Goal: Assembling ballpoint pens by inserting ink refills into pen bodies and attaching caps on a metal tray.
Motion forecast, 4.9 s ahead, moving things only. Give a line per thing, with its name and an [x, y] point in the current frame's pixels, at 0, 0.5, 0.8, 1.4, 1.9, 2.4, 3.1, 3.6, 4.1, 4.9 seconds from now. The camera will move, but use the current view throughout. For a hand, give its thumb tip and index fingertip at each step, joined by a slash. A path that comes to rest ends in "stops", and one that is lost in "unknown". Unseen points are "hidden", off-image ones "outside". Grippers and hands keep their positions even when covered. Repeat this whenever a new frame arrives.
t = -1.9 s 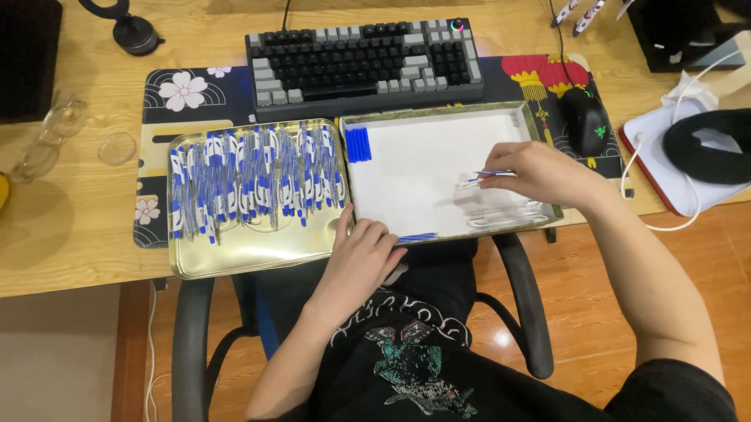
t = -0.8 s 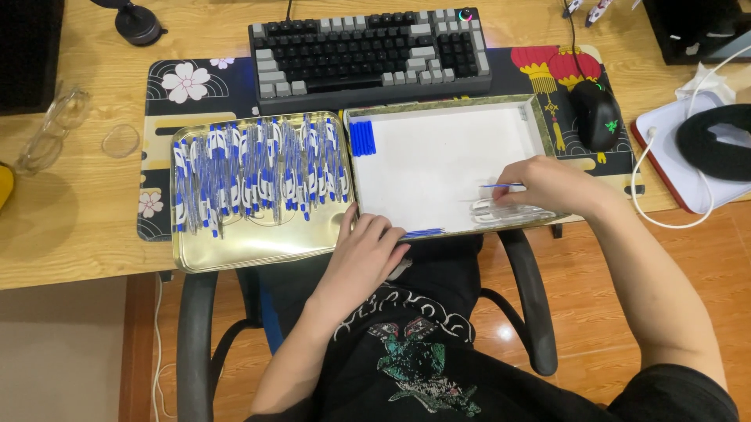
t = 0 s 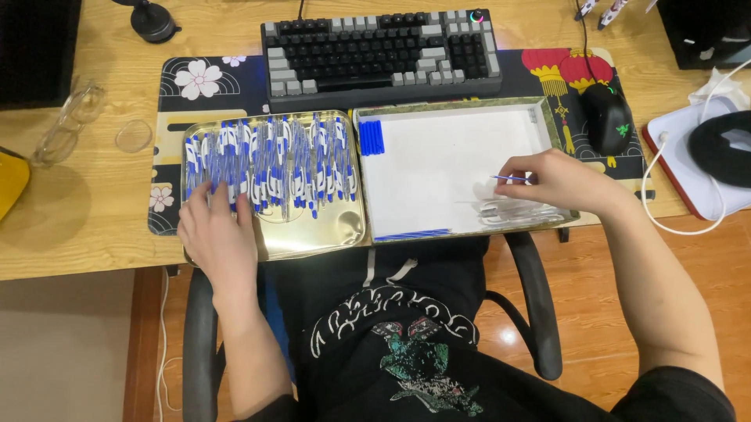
thin blue ink refill: [513, 178] [502, 191] [502, 197] [509, 202] [483, 258] [433, 289] [440, 249] [456, 268] [434, 142] [396, 143]
clear pen barrel with white clip: [220, 198] [218, 195] [218, 201] [213, 214] [335, 257] [358, 249] [371, 273] [384, 276] [414, 278] [419, 289]
blue pen plunger: hidden hidden hidden hidden [279, 265] [325, 256] [367, 276] [409, 273] [424, 169] [391, 141]
left hand: [240, 196]/[226, 187] [221, 200]/[214, 188] [223, 206]/[211, 199] [216, 217]/[206, 203] [322, 254]/[295, 232] [356, 249]/[349, 235] [393, 275]/[382, 256] [410, 276]/[396, 268] [424, 286]/[430, 269] [432, 296]/[439, 277]
right hand: [503, 194]/[500, 187] [487, 204]/[481, 202] [485, 209]/[480, 211] [487, 208]/[476, 215] [441, 261]/[417, 254] [391, 272]/[372, 259] [425, 253]/[401, 269] [404, 272]/[397, 267] [417, 153]/[414, 147] [398, 168]/[406, 134]

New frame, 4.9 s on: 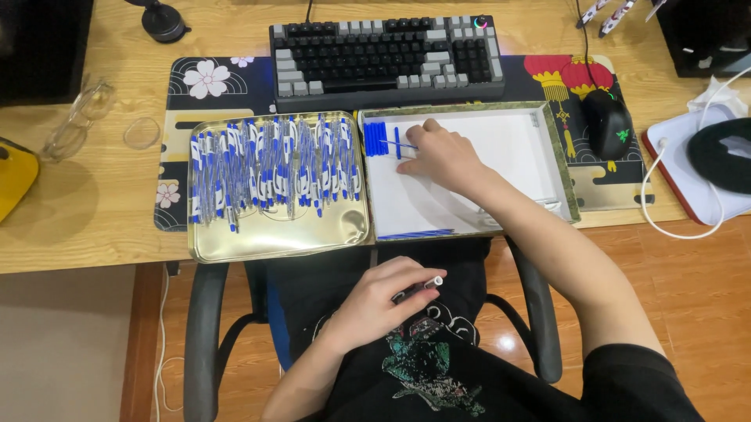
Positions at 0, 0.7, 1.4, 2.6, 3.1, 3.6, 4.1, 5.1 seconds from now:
thin blue ink refill: [401, 144] [389, 146] [386, 146] [425, 229] [483, 154] [526, 125] [567, 85] [573, 73]
clear pen barrel with white clip: [425, 285] [423, 289] [424, 290] [361, 226] [430, 158] [487, 125] [548, 86] [566, 76]
thin blue ink refill: hidden hidden hidden [374, 228] [408, 199] [417, 172] [429, 211] [433, 229]
left hand: [436, 292]/[444, 274] [437, 299]/[446, 277] [437, 298]/[446, 276] [337, 226]/[327, 210] [392, 218]/[400, 211] [394, 215]/[402, 209] [396, 221]/[398, 214] [419, 243]/[416, 237]
right hand: [403, 169]/[411, 135] [390, 159]/[394, 138] [390, 151]/[396, 136] [401, 243]/[376, 216] [421, 163]/[421, 158] [471, 117]/[448, 113] [510, 90]/[518, 104] [546, 88]/[553, 104]

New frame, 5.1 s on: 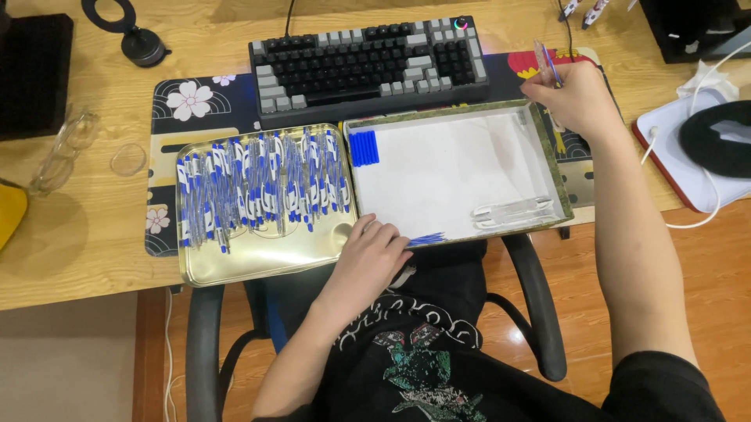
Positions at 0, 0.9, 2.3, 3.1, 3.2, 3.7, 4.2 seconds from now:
thin blue ink refill: [553, 69] [497, 114] [495, 148] [507, 167] [508, 170] [507, 172] [519, 157]
clear pen barrel with white clip: [546, 73] [499, 109] [488, 147] [496, 195] [501, 199] [507, 201] [512, 200]
left hand: [409, 252]/[405, 247] [415, 258]/[407, 242] [413, 258]/[405, 245] [413, 259]/[407, 240] [415, 260]/[408, 241] [416, 258]/[409, 241] [340, 231]/[336, 207]
right hand: [527, 86]/[535, 102] [520, 123]/[516, 116] [496, 176]/[482, 142] [508, 201]/[511, 182] [509, 199]/[513, 186] [512, 200]/[514, 188] [513, 169]/[511, 174]

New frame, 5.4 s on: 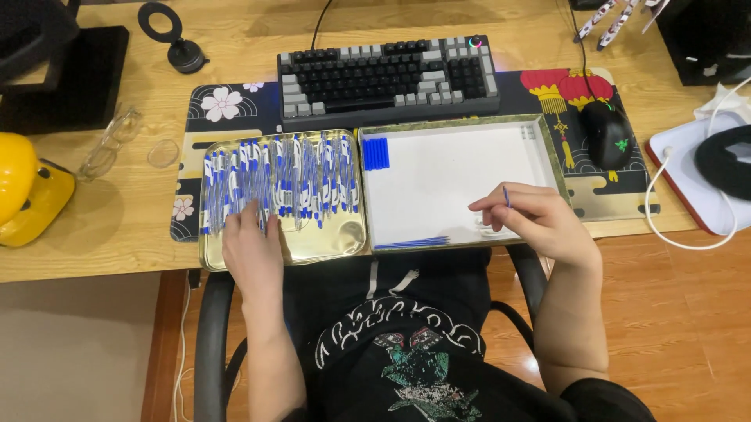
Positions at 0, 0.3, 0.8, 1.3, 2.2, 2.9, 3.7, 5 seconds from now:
thin blue ink refill: [506, 197] [512, 197] [494, 213] [452, 267] [445, 249] [448, 230] [452, 247] [394, 165]
clear pen barrel with white clip: [261, 204] [257, 213] [307, 235] [370, 241] [383, 255] [403, 262] [405, 268] [411, 257]
blue pen plunger: hidden [257, 234] [266, 248] [368, 233] [371, 258] [400, 259] [409, 251] [398, 139]
left hand: [269, 218]/[254, 204] [258, 220]/[253, 212] [290, 241]/[267, 223] [364, 243]/[373, 217] [398, 259]/[389, 242] [415, 271]/[404, 254] [422, 270]/[409, 257] [421, 267]/[423, 246]
right hand: [496, 206]/[475, 211] [503, 208]/[480, 210] [465, 214]/[444, 218] [410, 260]/[391, 247] [404, 255]/[394, 256] [432, 228]/[407, 249] [411, 256]/[406, 249] [411, 158]/[404, 153]

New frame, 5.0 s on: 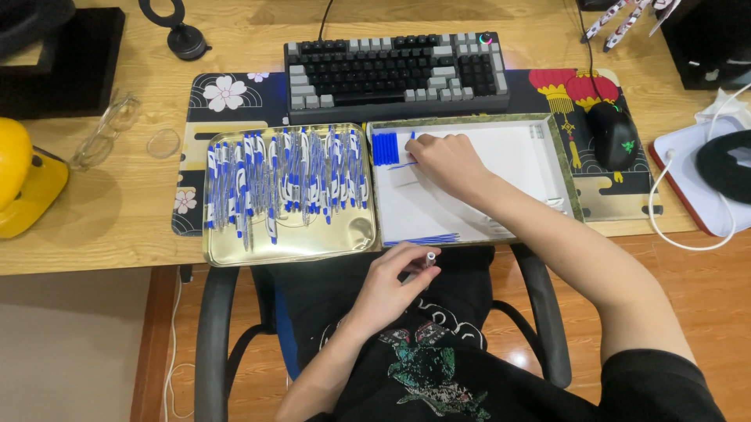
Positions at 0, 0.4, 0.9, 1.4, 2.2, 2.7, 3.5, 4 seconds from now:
thin blue ink refill: [406, 165] [405, 168] [401, 162] [402, 161] [406, 156] [424, 157] [499, 196] [529, 157]
clear pen barrel with white clip: [427, 260] [426, 264] [425, 265] [424, 265] [423, 265] [423, 267] [417, 203] [452, 186]
blue pen plunger: [413, 140] [402, 145] stops
thin blue ink refill: hidden hidden hidden hidden hidden hidden [426, 207] [441, 192]
left hand: [437, 270]/[440, 249] [438, 273]/[441, 253] [436, 272]/[440, 253] [437, 271]/[441, 254] [438, 269]/[441, 251] [419, 267]/[422, 235] [400, 201]/[398, 184] [425, 212]/[423, 197]
right hand: [423, 159]/[416, 153] [413, 164]/[409, 156] [407, 162]/[404, 152] [404, 163]/[400, 151] [416, 160]/[408, 149] [422, 161]/[413, 152] [467, 200]/[459, 178] [480, 173]/[476, 162]

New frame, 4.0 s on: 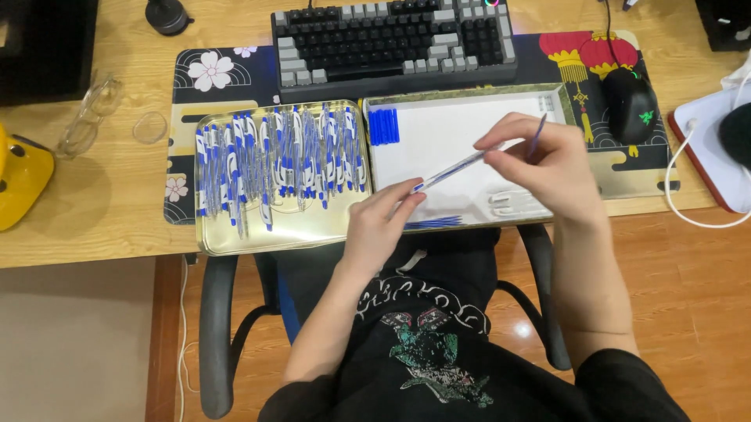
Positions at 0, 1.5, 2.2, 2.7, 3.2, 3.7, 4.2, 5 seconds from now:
thin blue ink refill: [536, 137] [504, 120] [536, 102] [538, 76] [531, 110] [539, 127] [580, 97] [514, 147]
clear pen barrel with white clip: [452, 170] [502, 103] [526, 87] [543, 64] [523, 92] [518, 130] [557, 128] [519, 162]
thin blue ink refill: [441, 177] [429, 185] [446, 218] stops
left hand: [424, 199]/[422, 182] [426, 190]/[429, 178] [448, 235]/[438, 219] [444, 231]/[435, 222] [438, 230]/[432, 225] stops
right hand: [482, 156]/[478, 144] [470, 132]/[468, 134] [516, 114]/[533, 124] [545, 91]/[563, 101] [533, 117]/[530, 112] [524, 138]/[535, 155] [556, 122]/[590, 128] [507, 172]/[506, 154]

